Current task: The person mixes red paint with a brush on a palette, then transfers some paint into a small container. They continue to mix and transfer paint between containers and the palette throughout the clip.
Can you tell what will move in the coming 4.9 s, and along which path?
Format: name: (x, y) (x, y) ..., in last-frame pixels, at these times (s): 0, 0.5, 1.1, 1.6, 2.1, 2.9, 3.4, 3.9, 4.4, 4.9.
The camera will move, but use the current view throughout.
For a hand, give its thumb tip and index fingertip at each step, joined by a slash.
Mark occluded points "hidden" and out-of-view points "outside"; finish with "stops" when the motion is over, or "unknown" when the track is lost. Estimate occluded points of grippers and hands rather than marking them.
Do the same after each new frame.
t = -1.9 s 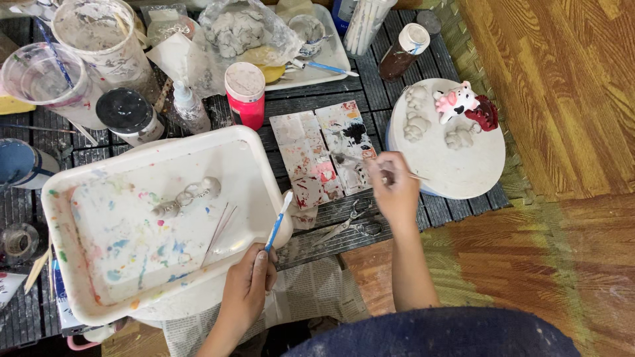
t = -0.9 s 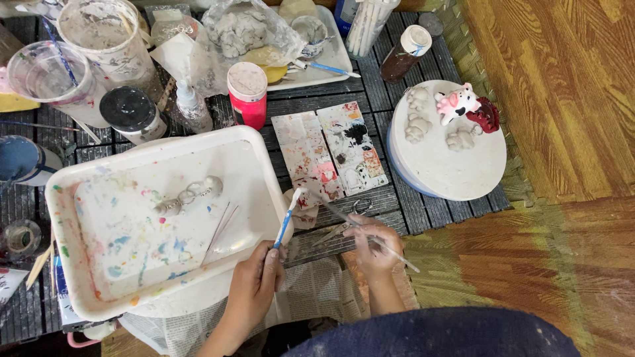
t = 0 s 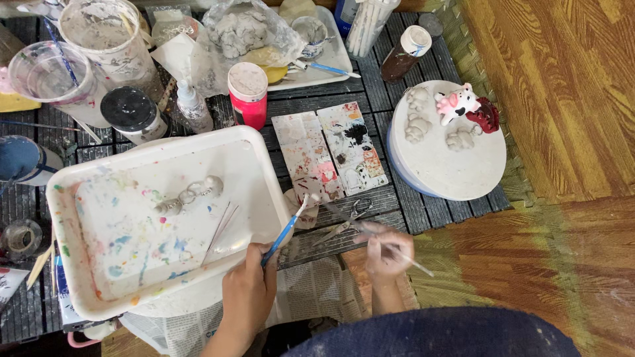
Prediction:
blue double-ended sculpting tool: (284, 232) (284, 230) (272, 229) (271, 229) (272, 229) (206, 252) (162, 277) (93, 250) (85, 217) (78, 191)
thin gray paintbrush: (377, 238) (378, 229) (373, 169) (379, 166) (412, 168) (389, 220) (336, 224) (328, 216) (340, 225) (327, 148)
left hand: (272, 260)/(266, 250) (270, 255)/(264, 249) (264, 253)/(255, 247) (264, 252)/(253, 247) (265, 253)/(255, 250) (194, 279)/(186, 262) (145, 306)/(133, 299) (89, 279)/(71, 270) (83, 249)/(70, 241) (64, 211)/(62, 205)
right hand: (373, 235)/(377, 235) (370, 223)/(375, 225) (372, 168)/(373, 169) (370, 162)/(373, 163) (404, 163)/(407, 165) (384, 218)/(384, 212) (331, 225)/(331, 217) (333, 229)/(327, 215) (344, 233)/(345, 221) (306, 166)/(318, 159)

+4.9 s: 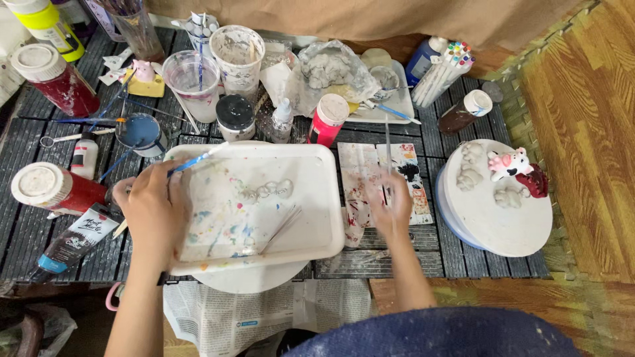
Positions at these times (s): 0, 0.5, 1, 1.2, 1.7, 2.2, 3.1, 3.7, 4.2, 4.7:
blue double-ended sculpting tool: (190, 163) (210, 169) (219, 170) (221, 174) (224, 173) stops
thin gray paintbrush: (389, 174) (366, 89) (365, 90) (366, 92) (372, 97) (424, 183) (443, 246) (408, 310) (386, 286) (386, 287)
red paint jar: (325, 129) (325, 129) (325, 129) (325, 129) (325, 129) (331, 132) (348, 235) (325, 244) (329, 240) (330, 241)
round white jar lid: (332, 108) (333, 107) (330, 109) (332, 111) (342, 112) (399, 204) (383, 246) stops
left hand: (177, 175)/(176, 171) (196, 180)/(195, 167) (206, 179)/(206, 165) (205, 184)/(201, 165) (271, 168)/(267, 145) (337, 153)/(320, 108) (359, 259)/(350, 210) (337, 263)/(316, 236) (342, 261)/(324, 231) (342, 262)/(326, 232)
right hand: (367, 185)/(378, 181) (317, 123)/(342, 101) (319, 126)/(340, 104) (318, 130)/(342, 107) (326, 126)/(353, 108) (379, 216)/(413, 197) (411, 264)/(420, 251) (464, 309)/(450, 300) (383, 292)/(389, 284) (374, 284)/(379, 277)

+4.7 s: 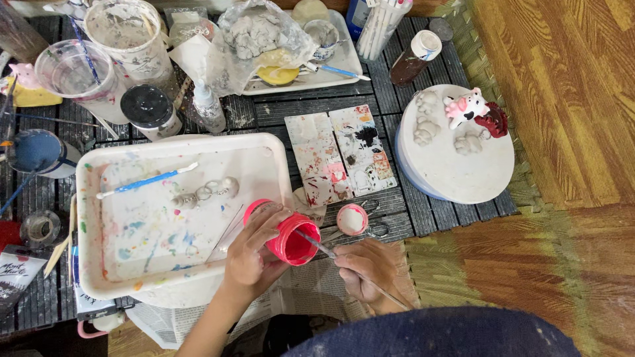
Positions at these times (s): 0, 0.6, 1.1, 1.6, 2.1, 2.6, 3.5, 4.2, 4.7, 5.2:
thin gray paintbrush: (352, 270) (377, 238) (402, 209) (385, 197) (386, 197) (386, 200) (382, 198) (382, 195) stops
left hand: (304, 253)/(276, 229) (304, 250)/(271, 222) (299, 245)/(272, 210) (300, 243)/(272, 209) (301, 242)/(269, 214) stops
right hand: (339, 270)/(345, 260) (399, 231)/(385, 233) (411, 206)/(401, 209) (384, 193)/(382, 194) (386, 192)/(383, 192) (386, 193)/(383, 193) (381, 194)/(377, 194) (382, 189)/(379, 189) stops

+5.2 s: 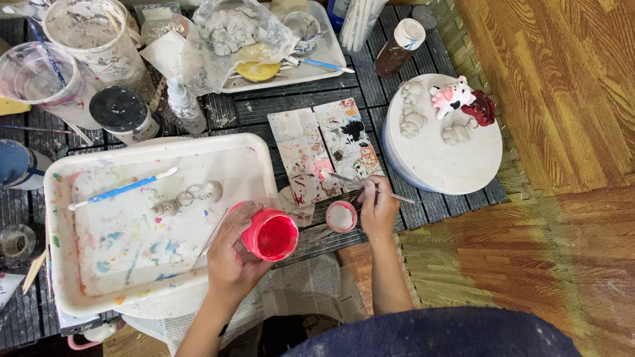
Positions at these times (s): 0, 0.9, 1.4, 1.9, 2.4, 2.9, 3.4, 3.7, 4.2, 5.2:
thin gray paintbrush: (369, 187) (374, 186) (368, 187) (369, 179) (377, 175) (380, 170) (367, 174) (367, 173) (375, 170) (370, 179)
right hand: (369, 181)/(366, 181) (372, 178)/(370, 178) (365, 181)/(365, 181) (367, 173)/(366, 174) (376, 167)/(372, 170) (378, 163)/(373, 166) (366, 166)/(364, 168) (367, 167)/(366, 167) (376, 162)/(372, 166) (373, 172)/(368, 175)

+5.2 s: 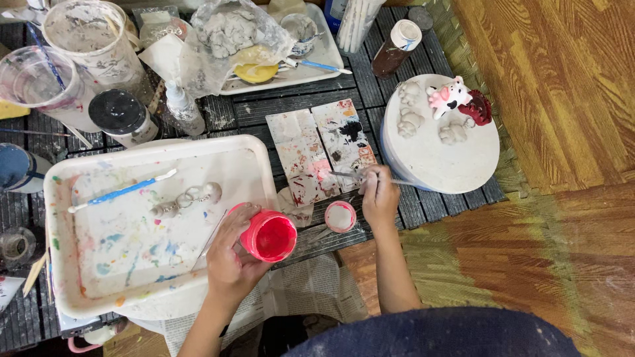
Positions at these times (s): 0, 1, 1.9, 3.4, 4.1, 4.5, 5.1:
thin gray paintbrush: (369, 178) (379, 177) (365, 262) (352, 222) (336, 249) (351, 231) (368, 215)
right hand: (372, 171)/(368, 174) (379, 171)/(377, 172) (360, 266)/(353, 255) (369, 209)/(355, 215) (323, 246)/(323, 240) (359, 226)/(349, 221) (390, 206)/(375, 212)

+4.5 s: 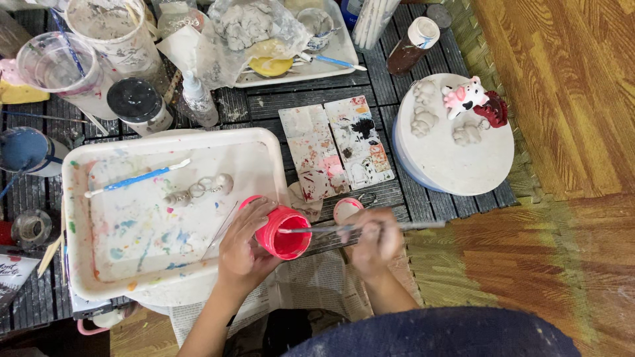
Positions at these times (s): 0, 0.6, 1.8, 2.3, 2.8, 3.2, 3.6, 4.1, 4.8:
thin gray paintbrush: (362, 227) (379, 213) (399, 243) (396, 210) (396, 267) (401, 247) (395, 225) (393, 185) (383, 173)
right hand: (370, 222)/(360, 218) (402, 204)/(386, 210) (418, 244)/(406, 237) (419, 203)/(406, 209) (406, 278)/(399, 265) (415, 248)/(402, 242) (421, 220)/(403, 222) (398, 179)/(391, 180) (379, 169)/(378, 168)

